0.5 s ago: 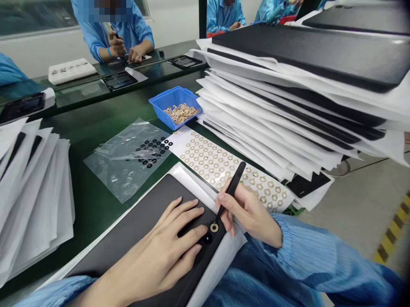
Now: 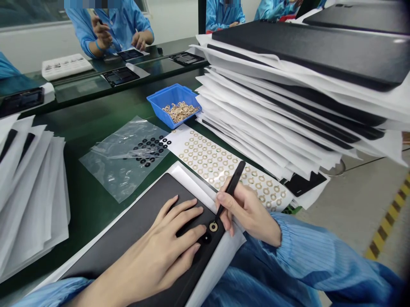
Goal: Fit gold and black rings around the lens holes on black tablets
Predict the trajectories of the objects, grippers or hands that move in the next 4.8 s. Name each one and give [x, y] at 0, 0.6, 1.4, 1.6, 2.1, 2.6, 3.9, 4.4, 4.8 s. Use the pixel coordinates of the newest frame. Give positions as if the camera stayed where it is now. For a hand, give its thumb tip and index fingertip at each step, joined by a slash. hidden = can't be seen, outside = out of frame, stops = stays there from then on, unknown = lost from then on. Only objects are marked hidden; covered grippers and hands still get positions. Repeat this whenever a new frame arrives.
black tweezers: [231, 189] [232, 190] [244, 195] [245, 198] [270, 162] [171, 76] hidden [130, 146] [131, 149]
gold ring sticker: [213, 227] [213, 226] [213, 224] [213, 226] [230, 215] hidden hidden hidden hidden
left hand: [189, 242]/[208, 233] [188, 240]/[208, 232] [197, 243]/[218, 226] [192, 240]/[214, 228] [196, 240]/[209, 227] [126, 194]/[132, 200] [119, 156]/[126, 156] [122, 151]/[128, 152] unknown
right hand: [216, 192]/[220, 201] [217, 193]/[222, 201] [229, 202]/[226, 209] [227, 205]/[227, 210] [236, 174]/[239, 185] [160, 92]/[164, 89] [135, 146]/[134, 137] [123, 156]/[134, 157] [125, 156]/[131, 155]

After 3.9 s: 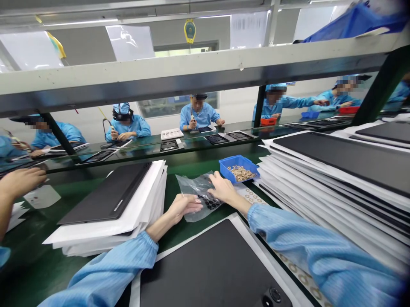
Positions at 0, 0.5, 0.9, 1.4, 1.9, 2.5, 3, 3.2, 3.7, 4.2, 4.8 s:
black tweezers: hidden [204, 188] [203, 191] [209, 182] [271, 260] [279, 269] [277, 274] [323, 266] outside outside outside
right hand: [207, 189]/[206, 183] [199, 194]/[203, 197] [199, 194]/[201, 194] [203, 191]/[202, 193] [270, 272]/[272, 281] [283, 295]/[287, 299] [278, 290]/[297, 300] [291, 259]/[296, 291] [288, 280]/[291, 298] [288, 281]/[294, 300] [286, 283]/[296, 305]

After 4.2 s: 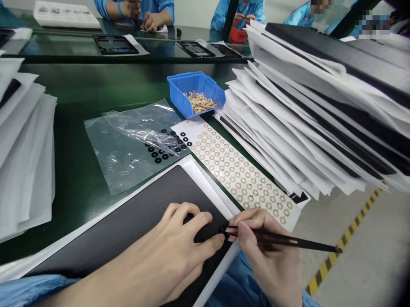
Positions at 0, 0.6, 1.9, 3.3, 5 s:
black tweezers: [282, 240] [284, 242] [276, 228] [228, 190] [294, 167]
black tablet on white sheet: [135, 235] [135, 235] [135, 235] [156, 247] hidden
black lens ring: [223, 230] [224, 231] [225, 232] [223, 240] hidden
left hand: [199, 247]/[227, 239] [199, 248]/[227, 237] [200, 249]/[219, 243] [140, 199]/[137, 193] unknown
right hand: [238, 221]/[242, 237] [236, 222]/[243, 241] [245, 227]/[244, 233] [217, 190]/[224, 201] [273, 150]/[258, 180]

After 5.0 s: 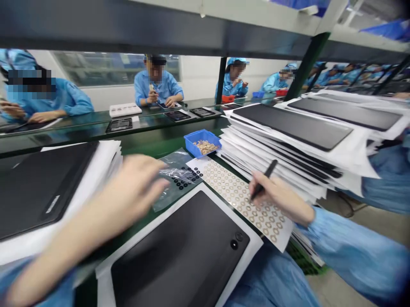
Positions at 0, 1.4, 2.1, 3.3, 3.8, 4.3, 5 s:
black tweezers: [264, 180] [234, 159] [260, 210] [263, 215] [269, 216] [273, 214] [216, 125]
gold ring sticker: hidden hidden [242, 232] [241, 232] [241, 231] [250, 238] hidden
right hand: [248, 171]/[249, 192] [223, 161]/[226, 167] [253, 209]/[249, 218] [250, 218]/[247, 222] [259, 220]/[252, 220] [264, 216]/[257, 221] [210, 130]/[208, 133]

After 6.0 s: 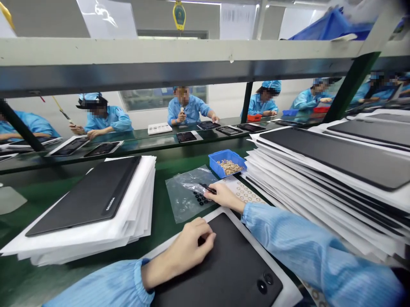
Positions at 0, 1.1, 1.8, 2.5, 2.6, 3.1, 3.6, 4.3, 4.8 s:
black tweezers: [208, 188] [205, 196] [212, 188] [278, 260] [278, 259] [276, 264] [325, 286] [322, 285] [319, 284]
right hand: [203, 193]/[208, 197] [201, 198]/[202, 205] [209, 199]/[212, 204] [275, 276]/[277, 282] [275, 276]/[277, 282] [271, 274]/[283, 283] [290, 260]/[288, 276] [281, 259]/[292, 285] [282, 259]/[293, 284]

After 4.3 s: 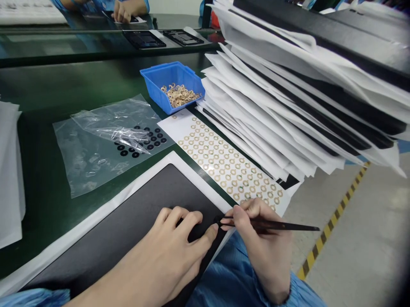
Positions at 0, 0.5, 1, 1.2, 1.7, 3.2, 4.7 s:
right hand: [233, 205]/[240, 228] [234, 204]/[241, 225] [234, 206]/[241, 228] [233, 206]/[239, 227] [234, 205]/[241, 226] [231, 204]/[240, 225] [245, 221]/[242, 217]

